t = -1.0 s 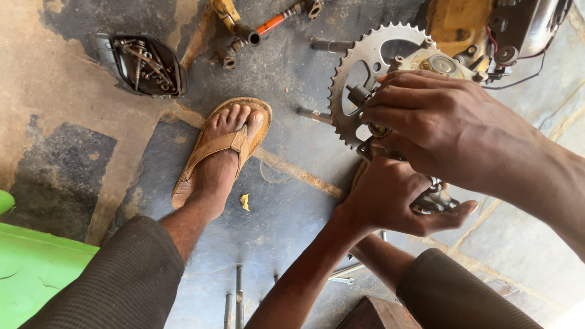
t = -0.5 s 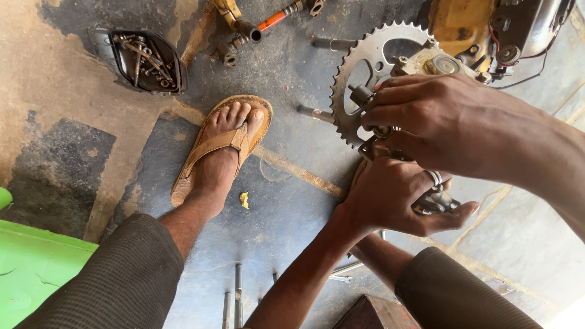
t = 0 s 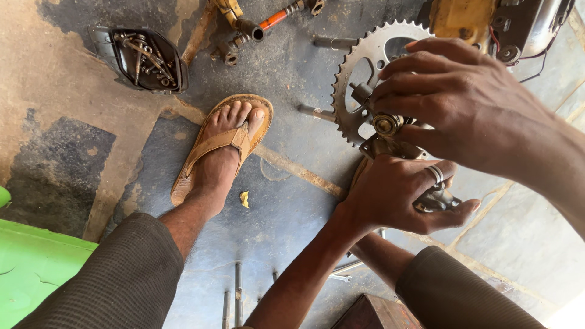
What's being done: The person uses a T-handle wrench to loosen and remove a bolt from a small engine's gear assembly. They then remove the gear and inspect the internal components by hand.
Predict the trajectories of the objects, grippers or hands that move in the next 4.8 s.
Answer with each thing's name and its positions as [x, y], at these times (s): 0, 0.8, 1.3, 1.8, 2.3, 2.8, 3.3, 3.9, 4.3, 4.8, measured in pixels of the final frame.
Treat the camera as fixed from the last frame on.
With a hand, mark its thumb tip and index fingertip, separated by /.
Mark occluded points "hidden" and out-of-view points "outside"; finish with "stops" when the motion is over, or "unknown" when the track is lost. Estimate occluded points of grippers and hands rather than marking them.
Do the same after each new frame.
dark metal pump valve housing with brass fitting: [435, 198] [368, 175] [382, 179] [391, 178] [394, 182] [396, 186] hidden hidden hidden [436, 192]
round brass bushing with seal: [387, 123] [314, 107] hidden hidden hidden hidden hidden hidden [373, 146] [448, 98]
left hand: [471, 212]/[449, 186] [395, 183]/[390, 164] [400, 162]/[390, 139] [390, 145]/[380, 123] [420, 164]/[410, 143] [395, 168]/[384, 151] [407, 165]/[391, 152] [404, 157]/[387, 148] [440, 196]/[431, 130] [470, 194]/[432, 190]
right hand: [403, 130]/[380, 112] [315, 119]/[313, 104] unknown

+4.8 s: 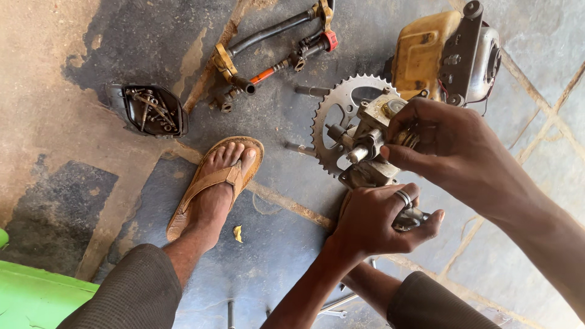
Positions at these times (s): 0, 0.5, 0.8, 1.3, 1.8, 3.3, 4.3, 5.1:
dark metal pump valve housing with brass fitting: [409, 218] [371, 218] [320, 196] [317, 179] [319, 176] [333, 174] [333, 169] [328, 167]
round brass bushing with seal: [406, 139] [414, 139] [401, 143] [369, 163] [349, 163] [371, 159] [370, 151] [368, 138]
left hand: [437, 219]/[405, 217] [405, 207]/[388, 208] [321, 171]/[312, 177] [311, 144]/[309, 167] [318, 141]/[315, 165] [324, 132]/[338, 144] [320, 133]/[324, 143] [319, 132]/[318, 147]
right hand: [386, 156]/[385, 138] [429, 126]/[397, 128] [441, 139]/[393, 122] [386, 173]/[356, 143] [358, 181]/[348, 148] [362, 173]/[359, 142] [376, 154]/[365, 139] [382, 152]/[365, 125]

